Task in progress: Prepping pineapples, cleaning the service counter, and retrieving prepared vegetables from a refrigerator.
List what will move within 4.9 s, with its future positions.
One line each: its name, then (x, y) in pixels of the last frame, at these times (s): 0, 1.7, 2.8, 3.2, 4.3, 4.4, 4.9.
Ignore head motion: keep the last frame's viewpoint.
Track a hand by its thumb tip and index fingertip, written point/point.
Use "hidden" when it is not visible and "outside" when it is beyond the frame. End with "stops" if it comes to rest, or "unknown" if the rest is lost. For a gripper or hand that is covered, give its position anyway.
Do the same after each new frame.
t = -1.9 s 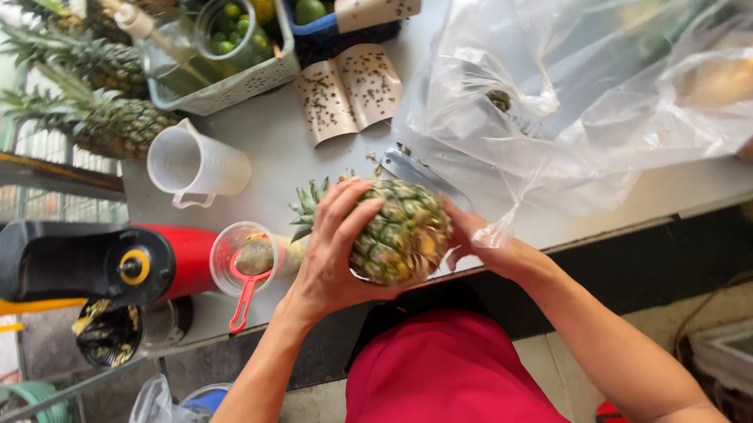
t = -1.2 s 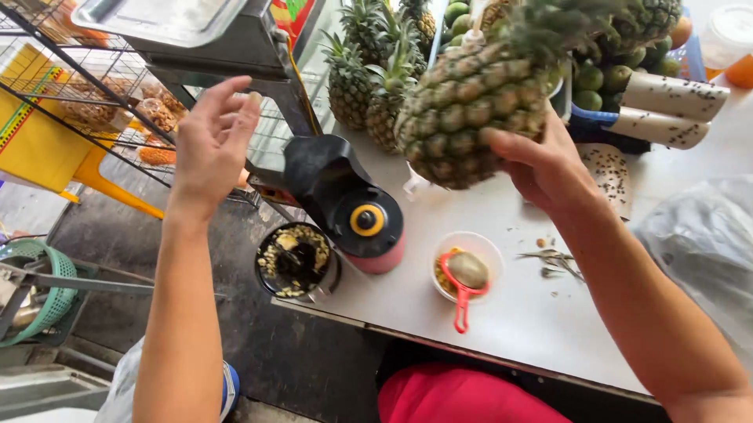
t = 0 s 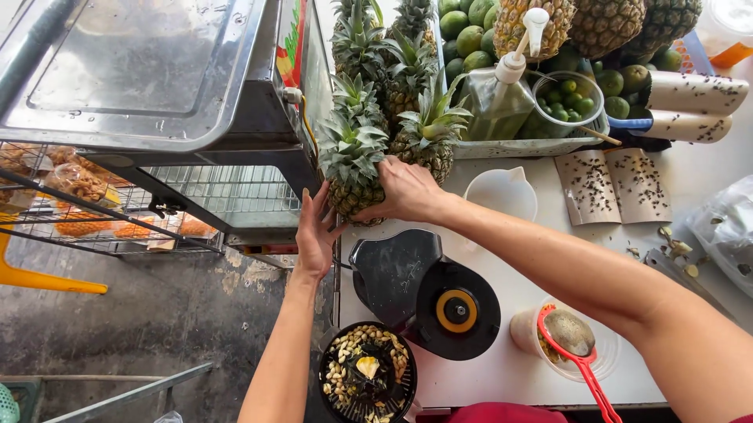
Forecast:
green pineapple with leafy crown: (355, 179) (377, 192) stops
large green-brown pineapple: (727, 237) (727, 237) outside outside outside outside outside
large translucent plastic bag: (725, 233) outside outside outside outside stops
right hand: (360, 224)/(386, 172) outside outside outside outside outside outside

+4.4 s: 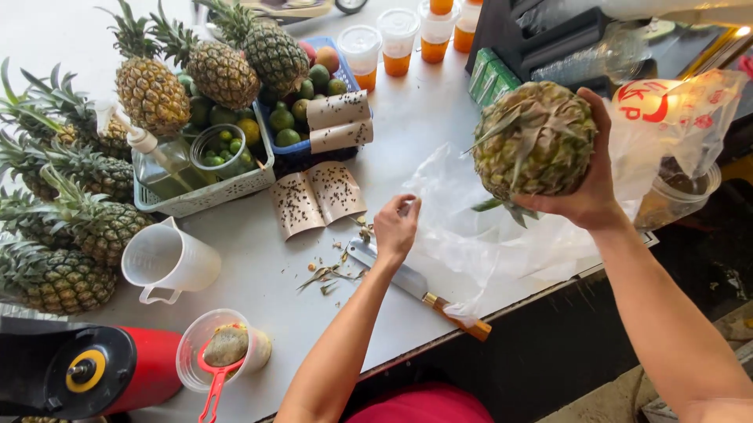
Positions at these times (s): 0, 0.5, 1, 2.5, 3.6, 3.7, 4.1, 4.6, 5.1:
large green-brown pineapple: (535, 141) (488, 71) (317, 250) outside (82, 113) (85, 115) (88, 119) (94, 123) (89, 125)
left hand: (420, 201)/(412, 197) (403, 209)/(398, 191) (265, 257)/(309, 241) outside (69, 165)/(59, 138) (77, 166)/(68, 141) (74, 170)/(64, 139) outside outside
right hand: (519, 204)/(580, 100) (458, 147)/(551, 60) (354, 257)/(307, 302) outside (74, 135)/(105, 69) (73, 132)/(107, 71) (63, 117)/(103, 65) (68, 124)/(107, 77) (63, 127)/(102, 76)

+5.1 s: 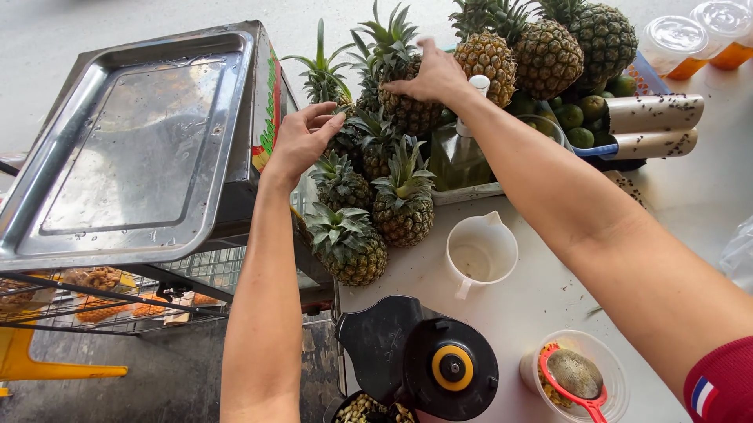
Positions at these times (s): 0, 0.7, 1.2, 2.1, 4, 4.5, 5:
large translucent plastic bag: (739, 256) (739, 256) (739, 256) outside outside outside hidden
left hand: (343, 118)/(335, 105) (321, 108)/(339, 140) outside/(578, 366) outside unknown
right hand: (387, 95)/(425, 45) (473, 100)/(478, 43) (706, 302)/(702, 279) outside outside outside outside

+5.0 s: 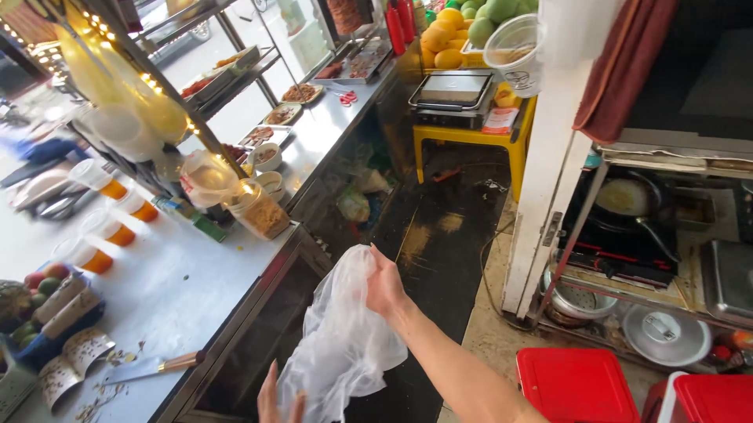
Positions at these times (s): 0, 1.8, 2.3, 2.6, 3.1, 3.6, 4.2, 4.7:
large translucent plastic bag: (341, 341) outside outside (387, 394) (375, 285) (338, 235) (378, 176) (388, 170)
right hand: (373, 246)/(352, 253) outside unknown

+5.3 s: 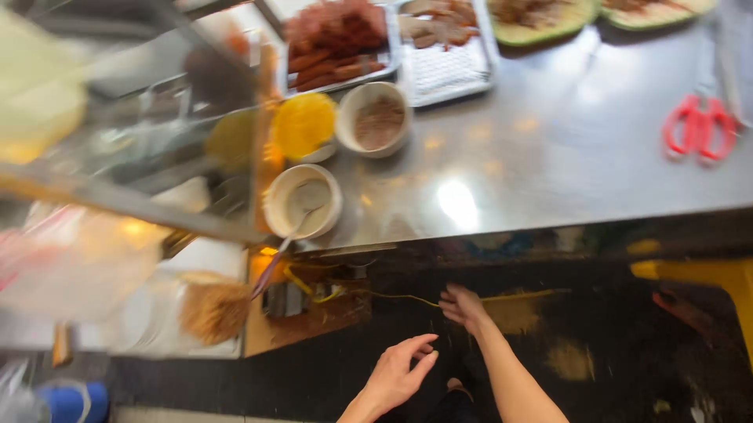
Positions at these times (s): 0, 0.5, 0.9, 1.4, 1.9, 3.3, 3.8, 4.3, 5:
knife with wooden handle: (61, 329) (61, 329) (39, 317) (45, 296) (31, 317) (173, 196) stops
pile of fruit trimmings: (40, 273) (40, 273) (40, 273) (40, 273) (40, 273) (40, 273) (46, 267) (30, 270) (20, 308)
left hand: (431, 357)/(431, 336) outside outside outside (26, 321)/(12, 294) outside/(3, 268) (2, 282)/(4, 268) outside outside
right hand: (449, 287)/(444, 283) outside (16, 383)/(30, 352) (30, 341)/(17, 310) (1, 356)/outside (156, 283)/(175, 271) (91, 240)/(117, 219) (10, 268)/(27, 243) (1, 303)/(16, 278)

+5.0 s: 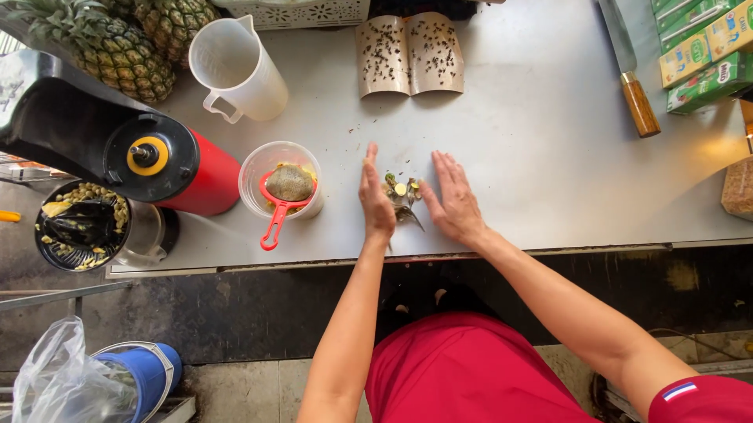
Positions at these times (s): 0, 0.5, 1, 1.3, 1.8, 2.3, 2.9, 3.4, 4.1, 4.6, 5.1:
pile of fruit trimmings: (404, 197) (385, 224) (409, 316) (303, 413) outside outside outside (66, 412) hidden hidden hidden
dark patterned cloth: hidden hidden hidden hidden hidden hidden outside outside outside outside (156, 354)
translucent bin liner bag: (68, 378) (68, 378) (68, 378) (68, 378) (68, 378) (68, 378) (52, 412) (88, 389) (88, 389) hidden hidden
left hand: (363, 165)/(370, 143) (357, 264)/(380, 265) (375, 294)/(384, 271) (273, 377)/(272, 347) outside outside outside outside outside unknown
right hand: (422, 184)/(434, 152) (369, 216)/(363, 196) (392, 324)/(379, 312) (291, 398)/(273, 391) outside outside outside (61, 396)/(73, 399) outside outside (167, 376)/(178, 325)

